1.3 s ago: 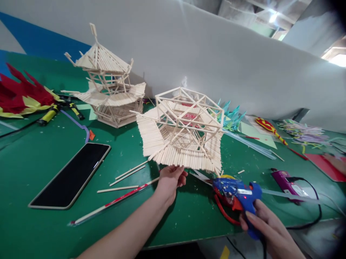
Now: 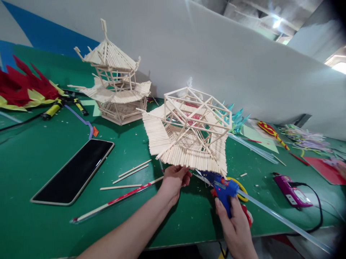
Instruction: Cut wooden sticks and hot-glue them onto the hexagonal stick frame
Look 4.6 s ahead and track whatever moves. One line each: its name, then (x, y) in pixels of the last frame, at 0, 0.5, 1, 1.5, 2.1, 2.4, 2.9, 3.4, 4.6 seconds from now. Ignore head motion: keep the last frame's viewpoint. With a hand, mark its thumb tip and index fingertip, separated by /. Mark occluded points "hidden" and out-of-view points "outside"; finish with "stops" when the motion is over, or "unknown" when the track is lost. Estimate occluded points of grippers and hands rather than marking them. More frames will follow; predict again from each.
blue hot glue gun: (224, 189) (224, 189) (224, 189) (224, 190) (232, 196) (237, 197) (258, 183) (249, 162) (249, 162)
right hand: (217, 202)/(217, 190) (217, 202)/(217, 189) (217, 202)/(216, 190) (218, 201)/(216, 192) (224, 211)/(225, 200) (229, 212)/(230, 207) (254, 195)/(256, 198) (250, 165)/(250, 167) (198, 168)/(199, 162)

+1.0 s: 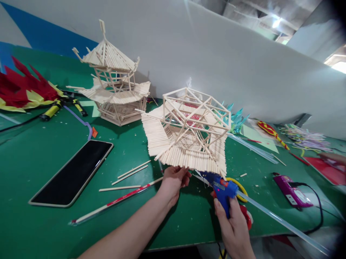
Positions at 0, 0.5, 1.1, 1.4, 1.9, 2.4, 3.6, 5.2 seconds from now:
blue hot glue gun: (223, 190) (224, 190) (232, 197) (237, 198) (258, 184) (248, 162) stops
right hand: (217, 203)/(216, 191) (217, 202)/(216, 192) (224, 212)/(225, 201) (229, 213)/(230, 207) (254, 196)/(256, 198) (250, 165)/(250, 168) (197, 168)/(198, 162) (202, 204)/(201, 202)

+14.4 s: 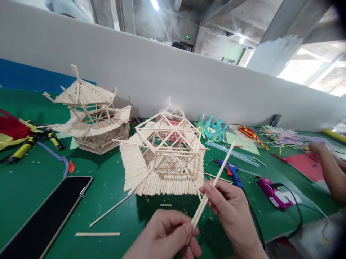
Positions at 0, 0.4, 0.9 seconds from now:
left hand: (202, 219)/(201, 243) (203, 207)/(210, 224) (202, 209)/(209, 225)
right hand: (205, 185)/(201, 197) (204, 178)/(200, 188) (206, 179)/(199, 186)

